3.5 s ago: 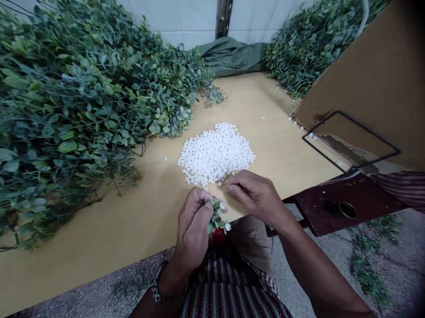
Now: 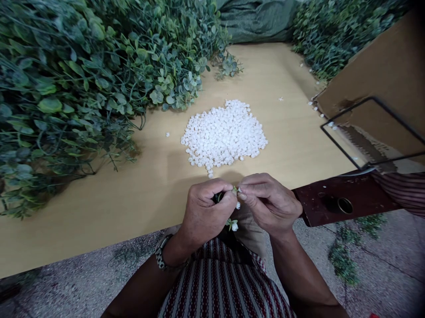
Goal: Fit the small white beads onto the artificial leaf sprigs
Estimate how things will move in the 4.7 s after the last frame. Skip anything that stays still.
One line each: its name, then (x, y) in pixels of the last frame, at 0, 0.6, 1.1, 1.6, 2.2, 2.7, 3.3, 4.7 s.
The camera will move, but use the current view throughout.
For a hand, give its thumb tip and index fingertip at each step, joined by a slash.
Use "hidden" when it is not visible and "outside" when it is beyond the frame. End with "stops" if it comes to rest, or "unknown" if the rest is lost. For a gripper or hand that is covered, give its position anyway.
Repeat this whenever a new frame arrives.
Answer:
green leaf sprig with white buds: (232, 207) (251, 259) hidden hidden hidden hidden hidden hidden
green leaf sprig: hidden hidden hidden hidden (137, 181) (179, 213) (227, 186) (211, 186)
small white bead: (239, 189) (261, 247) hidden hidden hidden hidden hidden hidden
left hand: (230, 192)/(229, 210) (254, 241)/(252, 257) unknown
right hand: (238, 193)/(238, 193) (273, 191)/(274, 179) (264, 194)/(257, 192) (102, 158)/(92, 146) (156, 178)/(123, 171) (191, 196)/(174, 194) (231, 195)/(229, 185) (250, 163)/(248, 168)

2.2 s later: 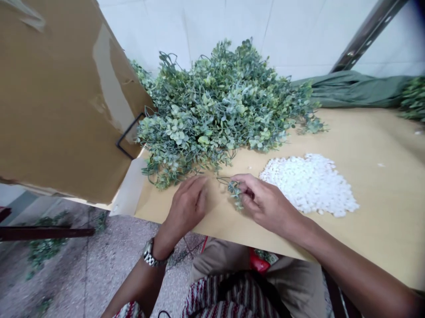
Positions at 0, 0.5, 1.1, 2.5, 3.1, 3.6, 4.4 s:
green leaf sprig: (234, 192) (269, 229) (316, 228) (300, 220) (305, 226) (307, 228) (307, 232)
small white bead: hidden hidden hidden (338, 217) (333, 232) stops
left hand: (203, 190)/(210, 181) (250, 216)/(261, 223) (329, 246)/(313, 225) (333, 234)/(307, 226) (330, 235)/(331, 241) (328, 236)/(323, 237) (332, 239)/(333, 245)
right hand: (247, 195)/(230, 182) (290, 220)/(279, 212) (318, 237)/(316, 228) (341, 217)/(336, 221) (334, 232)/(337, 238) (336, 231)/(337, 234) (339, 234)/(340, 236)

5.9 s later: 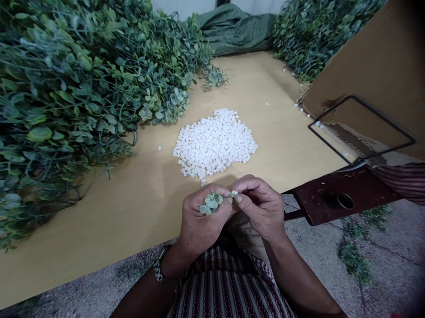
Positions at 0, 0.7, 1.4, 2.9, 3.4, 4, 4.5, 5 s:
green leaf sprig: (213, 203) (215, 204) (214, 205) (215, 202) (214, 201) (219, 202) (222, 202) (222, 202)
small white bead: (234, 193) (237, 194) (240, 193) (237, 193) (236, 191) (235, 192) (234, 193) (242, 202)
left hand: (229, 199)/(233, 205) (229, 200)/(237, 204) (233, 200)/(239, 203) (230, 198)/(234, 203) (228, 196)/(232, 201) (228, 196)/(233, 206) (225, 196)/(231, 203) (232, 203)/(230, 195)
right hand: (234, 195)/(233, 193) (236, 195)/(238, 197) (239, 193)/(241, 195) (238, 193)/(239, 196) (237, 193)/(236, 194) (238, 197)/(236, 196) (242, 198)/(232, 196) (243, 198)/(238, 196)

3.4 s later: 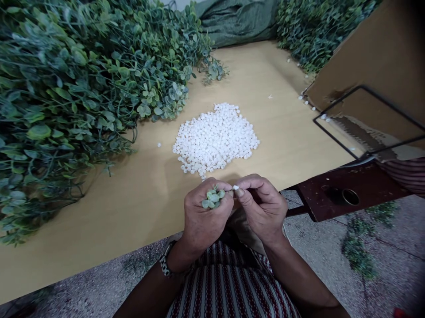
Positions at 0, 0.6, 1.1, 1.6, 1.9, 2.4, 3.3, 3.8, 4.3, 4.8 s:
green leaf sprig: (214, 198) (218, 199) (222, 199) (222, 198) (227, 199) (226, 197) (221, 193) (224, 198) stops
small white bead: (236, 187) (235, 188) (234, 189) (242, 199) (242, 202) (244, 208) (241, 203) (244, 211) (242, 217) (242, 219)
small white bead: hidden hidden hidden hidden hidden hidden (247, 169) (239, 186) stops
left hand: (228, 193)/(232, 198) (228, 193)/(233, 203) (225, 193)/(231, 200) (232, 199)/(230, 192) (236, 206)/(232, 201) (231, 193)/(235, 200) (227, 188)/(228, 194) (234, 192)/(237, 202) stops
right hand: (237, 190)/(236, 191) (238, 193)/(235, 192) (242, 194)/(232, 193) (243, 195)/(238, 193) (237, 195)/(232, 195) (242, 190)/(240, 197) (248, 168)/(247, 172) (241, 184)/(240, 187) (239, 186)/(240, 188) (240, 189)/(240, 191)

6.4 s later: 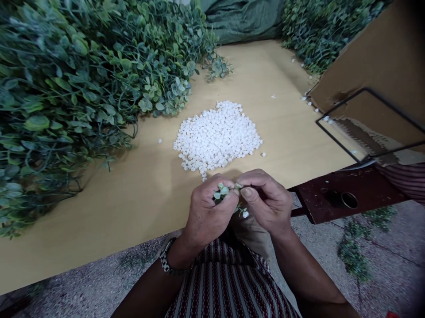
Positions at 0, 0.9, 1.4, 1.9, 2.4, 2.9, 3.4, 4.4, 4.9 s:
green leaf sprig: (226, 193) (232, 199) (236, 193) (241, 198) (240, 201) (238, 201) (236, 202) (239, 200) hidden
small white bead: (245, 214) (248, 214) (249, 202) (248, 211) (243, 217) (243, 216) (242, 216) (246, 216) hidden
small white bead: (264, 155) (264, 155) (264, 153) (253, 184) (245, 188) (243, 187) (241, 187) (246, 190) hidden
left hand: (235, 190)/(237, 197) (239, 195)/(241, 203) (236, 187)/(242, 195) (242, 191)/(249, 198) (240, 195)/(246, 207) stops
right hand: (242, 188)/(239, 184) (243, 193)/(238, 196) (266, 155)/(263, 157) (254, 182)/(258, 187) (246, 187)/(249, 190) (245, 187)/(247, 192) (243, 191)/(241, 193) (270, 186)/(259, 178) unknown

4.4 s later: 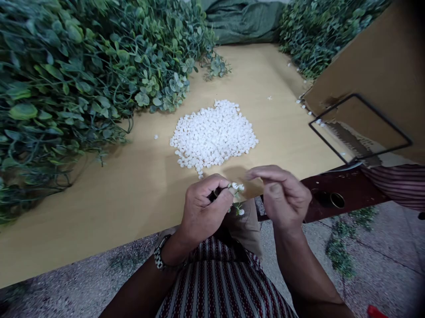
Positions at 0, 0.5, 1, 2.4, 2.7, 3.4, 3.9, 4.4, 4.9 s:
green leaf sprig: hidden hidden hidden (94, 168) (115, 170) (146, 160) (143, 190) (195, 193) (225, 195)
green leaf sprig with looped stem: hidden hidden hidden (88, 218) (76, 208) (91, 188) (89, 201) stops

